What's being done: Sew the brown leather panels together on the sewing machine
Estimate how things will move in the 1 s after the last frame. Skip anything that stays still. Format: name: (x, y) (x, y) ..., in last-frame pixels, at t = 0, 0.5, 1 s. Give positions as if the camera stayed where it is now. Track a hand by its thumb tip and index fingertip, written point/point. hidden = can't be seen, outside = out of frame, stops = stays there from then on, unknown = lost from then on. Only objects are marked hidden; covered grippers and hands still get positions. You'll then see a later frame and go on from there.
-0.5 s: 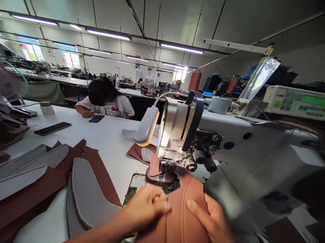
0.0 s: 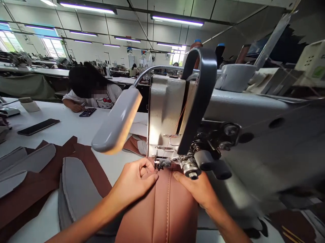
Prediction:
right hand: (176, 171)/(176, 178) (176, 169)/(175, 170) (185, 177)/(183, 175)

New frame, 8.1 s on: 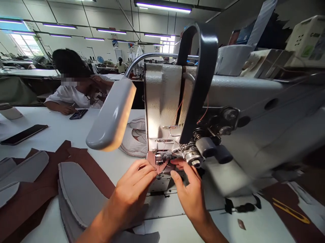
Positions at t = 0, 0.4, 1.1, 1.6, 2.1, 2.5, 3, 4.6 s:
brown leather panel with grey backing: (158, 165) (158, 163) (153, 161) (153, 158) (152, 157) (149, 155) stops
brown leather panel with grey backing: (81, 199) (81, 199) (81, 199) (81, 199) (81, 199) (81, 199) (89, 232) outside
left hand: (151, 179)/(163, 177) (151, 175)/(163, 172) (153, 166)/(157, 170) (151, 166)/(159, 169) (151, 164)/(159, 168) (132, 174)/(136, 169) (107, 196)/(102, 194) (177, 233)/(160, 225)
right hand: (175, 172)/(174, 163) (170, 161)/(168, 166) (170, 158)/(166, 158) (171, 158)/(169, 163) (171, 159)/(169, 163) (178, 163)/(176, 164) unknown

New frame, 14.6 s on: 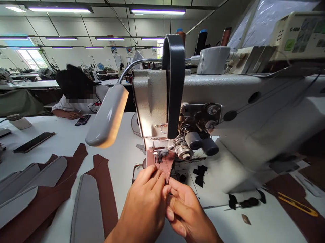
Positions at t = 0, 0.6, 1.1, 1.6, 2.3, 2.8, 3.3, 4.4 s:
brown leather panel with grey backing: (162, 165) (157, 164) (153, 158) (154, 159) (152, 158) (143, 152) stops
brown leather panel with grey backing: (95, 205) (95, 205) (95, 205) (95, 205) (95, 205) (95, 205) (100, 231) (187, 221)
left hand: (164, 185)/(171, 181) (153, 179)/(162, 176) (150, 168)/(159, 167) (152, 164)/(156, 165) (152, 162)/(157, 166) (133, 173)/(139, 165) (101, 187)/(99, 184) (184, 228)/(171, 222)
right hand: (161, 191)/(155, 186) (168, 174)/(162, 173) (164, 166)/(168, 159) (165, 167)/(169, 161) (163, 164)/(165, 160) (164, 168)/(169, 160) (133, 225)/(138, 191) (202, 216)/(187, 203)

